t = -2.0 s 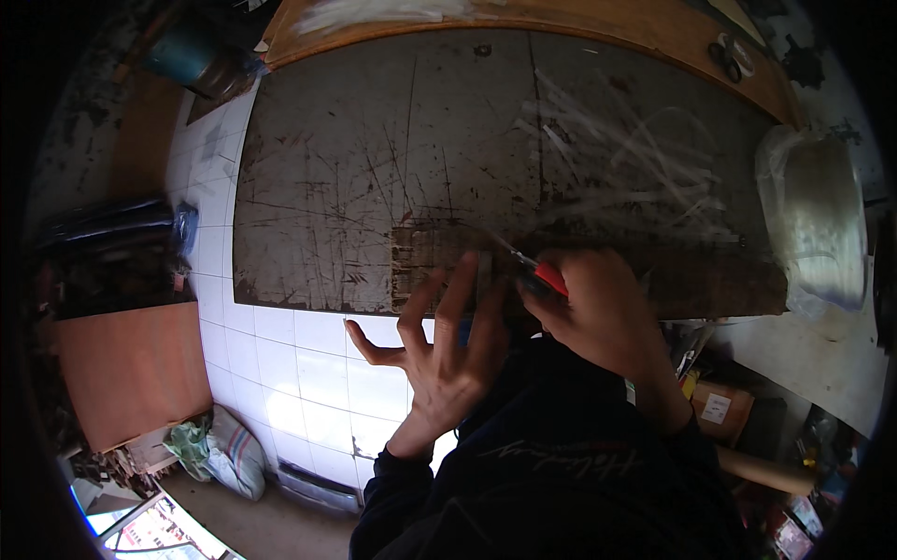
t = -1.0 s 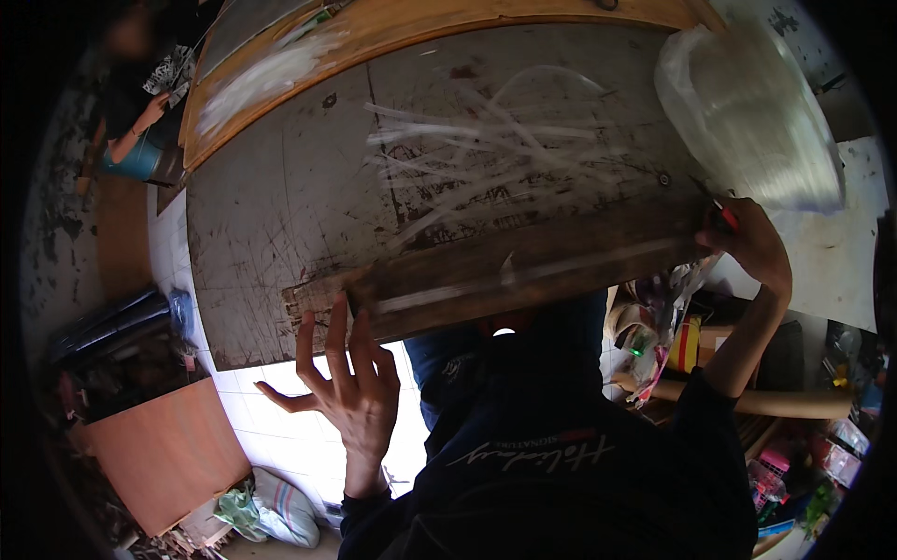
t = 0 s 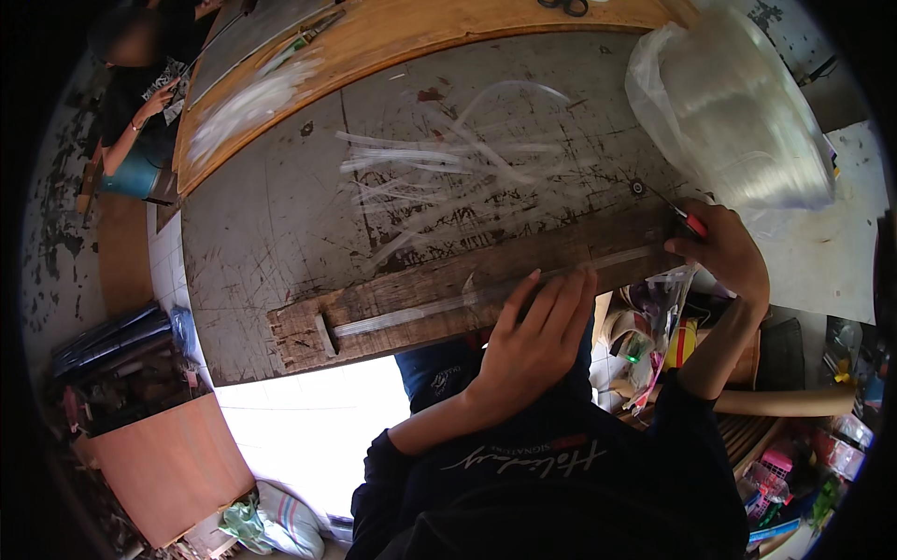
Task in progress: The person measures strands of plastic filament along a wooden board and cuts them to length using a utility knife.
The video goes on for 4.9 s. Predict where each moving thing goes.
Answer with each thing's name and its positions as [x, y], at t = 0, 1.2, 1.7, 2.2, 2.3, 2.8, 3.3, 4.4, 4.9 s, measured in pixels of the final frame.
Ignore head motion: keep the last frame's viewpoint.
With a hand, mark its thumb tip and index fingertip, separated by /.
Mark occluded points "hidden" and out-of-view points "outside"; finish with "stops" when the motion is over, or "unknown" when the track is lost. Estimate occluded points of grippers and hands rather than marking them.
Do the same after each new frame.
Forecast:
red and black utility knife: [692, 223] [603, 310] [595, 320] [596, 311] [595, 307] [647, 310] [648, 305] [582, 332] [393, 301]
long bunch of clear filament strands: [484, 295] [467, 308] [447, 322] [445, 323] [630, 286] [626, 291] [607, 295] [545, 332] [369, 322]
left hand: [577, 317]/[588, 280] [569, 309]/[582, 280] [571, 299]/[579, 279] [572, 293]/[576, 287] [571, 295]/[576, 282] [575, 272]/[569, 267] [586, 278]/[581, 269] [526, 355]/[520, 338] [333, 338]/[319, 324]
right hand: [673, 249]/[676, 222] [585, 338]/[611, 320] [580, 343]/[609, 325] [579, 332]/[606, 330] [580, 329]/[608, 325] [609, 312]/[632, 307] [611, 312]/[623, 310] [534, 359]/[548, 325] [383, 324]/[388, 315]

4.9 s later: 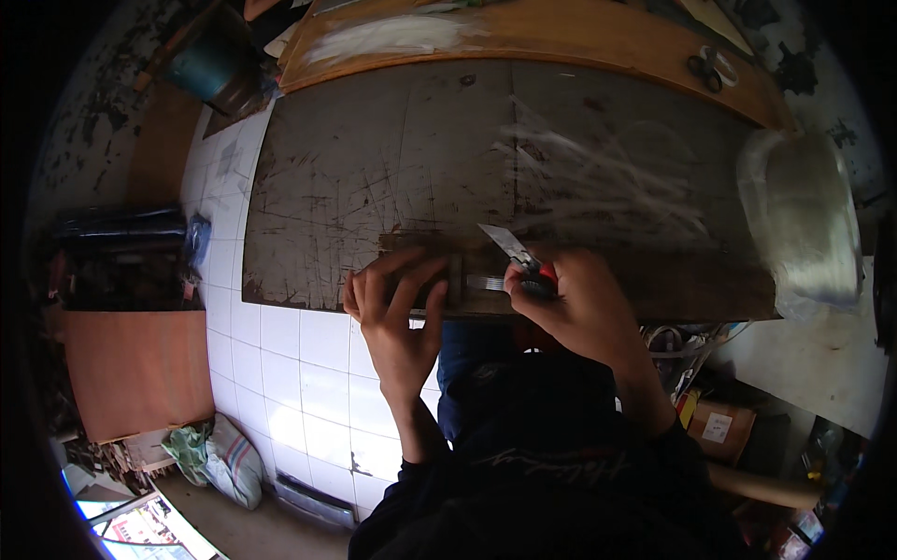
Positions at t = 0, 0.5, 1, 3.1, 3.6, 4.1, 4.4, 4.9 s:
red and black utility knife: [533, 269] [524, 271] [521, 270] [752, 282] [751, 288] [686, 340] [680, 340] [673, 339]
long bunch of clear filament strands: [488, 283] [489, 286] [485, 286] [617, 294] [573, 293] [572, 296] [570, 297] [564, 296]
left hand: [439, 287]/[434, 267] [460, 297]/[454, 269] [459, 297]/[454, 268] [449, 292]/[460, 285] [648, 330]/[673, 301] [647, 324]/[673, 301] [649, 328]/[675, 302] [656, 327]/[676, 301]
right hand: [516, 288]/[519, 281] [507, 286]/[513, 282] [497, 287]/[520, 275] [735, 300]/[745, 272] [734, 300]/[747, 286] [672, 356]/[693, 333] [664, 359]/[683, 341] [663, 352]/[678, 351]

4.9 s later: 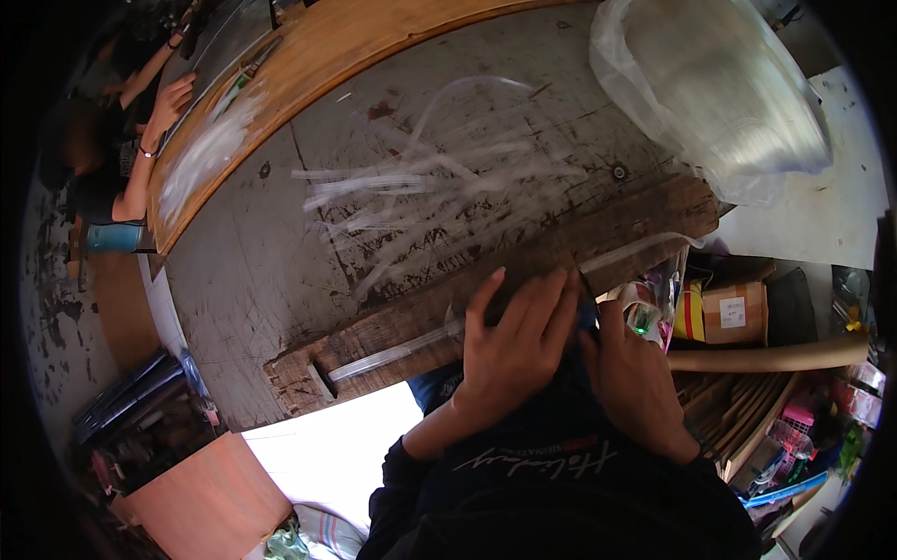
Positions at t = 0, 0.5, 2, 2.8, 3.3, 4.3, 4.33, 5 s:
red and black utility knife: [590, 316] [592, 317] [638, 285] [630, 339] [477, 361] [384, 339] stops
long bunch of clear filament strands: [442, 333] [434, 345] [599, 282] [586, 329] [426, 382] [365, 362] stops
left hand: [561, 314]/[571, 279] [561, 299]/[567, 296] [573, 290]/[575, 289] [567, 287]/[576, 261] [408, 389]/[398, 380] [330, 378]/[324, 370] [329, 378]/[324, 370] [351, 388]/[342, 375]
right hand: [581, 339]/[604, 326] [577, 347]/[604, 340] [606, 288]/[628, 265] [593, 353]/[602, 330] [446, 393]/[448, 364] [382, 370]/[398, 352] [383, 370]/[398, 352] [372, 361]/[397, 348]

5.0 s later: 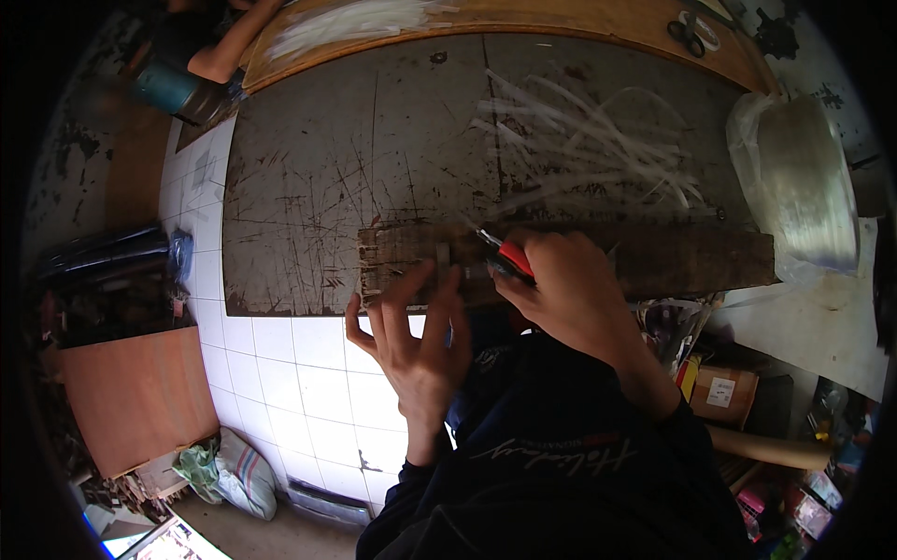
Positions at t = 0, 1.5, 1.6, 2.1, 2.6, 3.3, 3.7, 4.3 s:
red and black utility knife: [510, 255] [739, 245] [738, 246] [735, 245] [693, 304] [683, 307] [677, 322] [673, 324]
long bunch of clear filament strands: [476, 273] [611, 267] [612, 266] [568, 270] [561, 270] [555, 275] [561, 282] [577, 279]
left hand: [442, 300]/[451, 277] [428, 313]/[434, 274] [435, 311]/[435, 273] [649, 304]/[672, 268] [643, 300]/[675, 270] [652, 304]/[675, 274] [662, 294]/[669, 279] [670, 286]/[672, 280]
right hand: [495, 273]/[522, 271] [722, 263]/[734, 251] [720, 265]/[732, 260] [718, 264]/[731, 262] [684, 315]/[703, 307] [668, 327]/[687, 323] [666, 340]/[686, 326] [661, 338]/[683, 334]

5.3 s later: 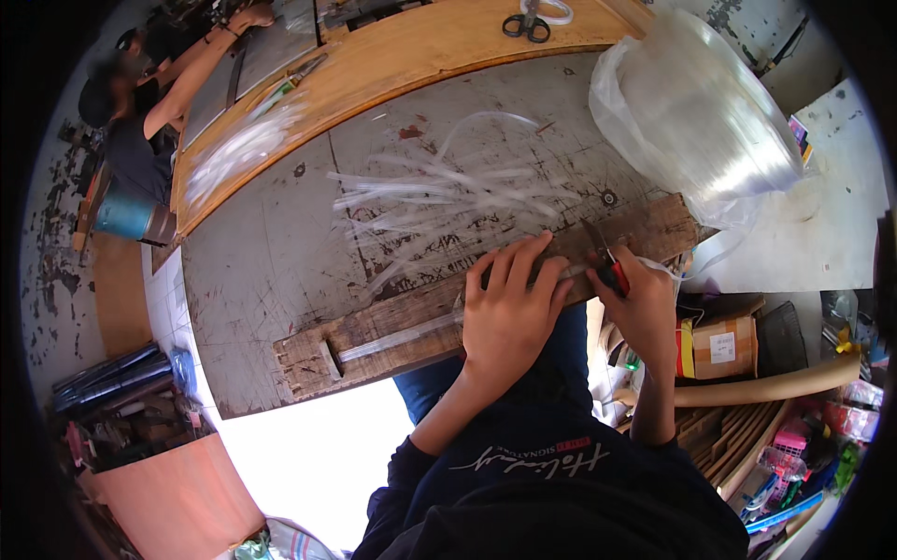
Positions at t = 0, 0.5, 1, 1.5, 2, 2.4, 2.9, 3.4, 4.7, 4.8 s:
red and black utility knife: [611, 269] [611, 312] [606, 347] [604, 339] [745, 266] [834, 183] hidden [807, 92] [832, 303] [824, 312]
long bunch of clear filament strands: [579, 269] [582, 307] [558, 348] [560, 334] [646, 313] [728, 270] [629, 260] [206, 467] [481, 392] [492, 387]
cut bunch of clear filament strands: [437, 323] [422, 333] hidden hidden hidden hidden hidden hidden hidden hidden
left hand: [560, 282]/[557, 265] [505, 277]/[512, 258] [548, 221]/[551, 179] [546, 347]/[540, 327] [564, 354]/[563, 341] [630, 347]/[636, 334] [408, 368]/[406, 364] [219, 491]/[223, 477] [260, 406]/[268, 398] [286, 396]/[291, 391]
right hand: [592, 277]/[604, 259] [585, 335]/[598, 313] [567, 357]/[577, 343] [557, 349]/[563, 324] [725, 252]/[724, 251] [820, 157]/[818, 162] unknown

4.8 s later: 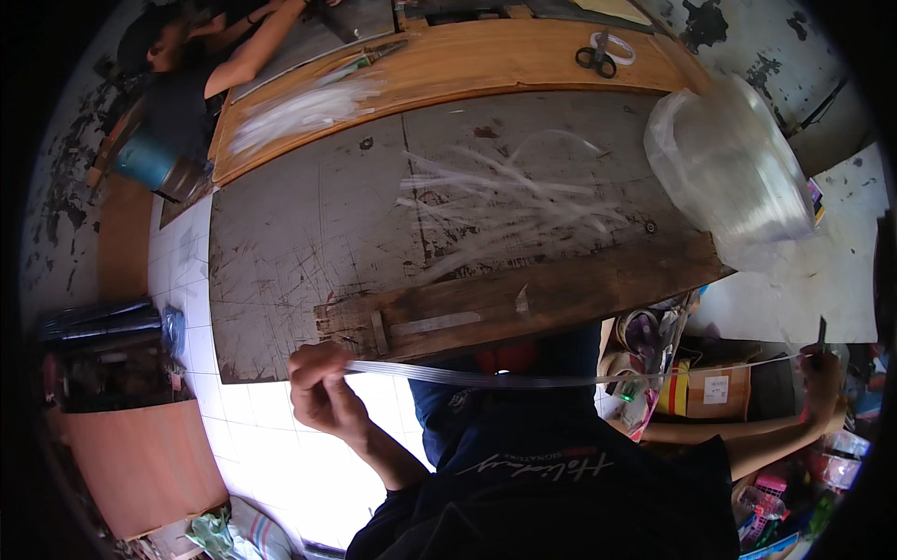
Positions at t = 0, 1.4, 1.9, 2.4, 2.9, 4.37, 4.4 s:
red and black utility knife: [817, 357] [461, 303] [455, 302] [443, 304] [439, 304] [703, 253] [703, 253]
long bunch of clear filament strands: [533, 382] [424, 329] [422, 327] [415, 327] [417, 327] [550, 303] [550, 303]
left hand: [333, 360]/[338, 357] [393, 343]/[383, 328] [393, 344]/[384, 328] [393, 345]/[384, 328] [412, 351]/[406, 336] [390, 340]/[388, 339] [390, 340]/[388, 339]
right hand: [804, 361]/[806, 356] [441, 329]/[446, 323] [443, 325]/[448, 324] [426, 326]/[450, 312] [424, 327]/[445, 308] [685, 270]/[692, 262] [685, 270]/[692, 262]

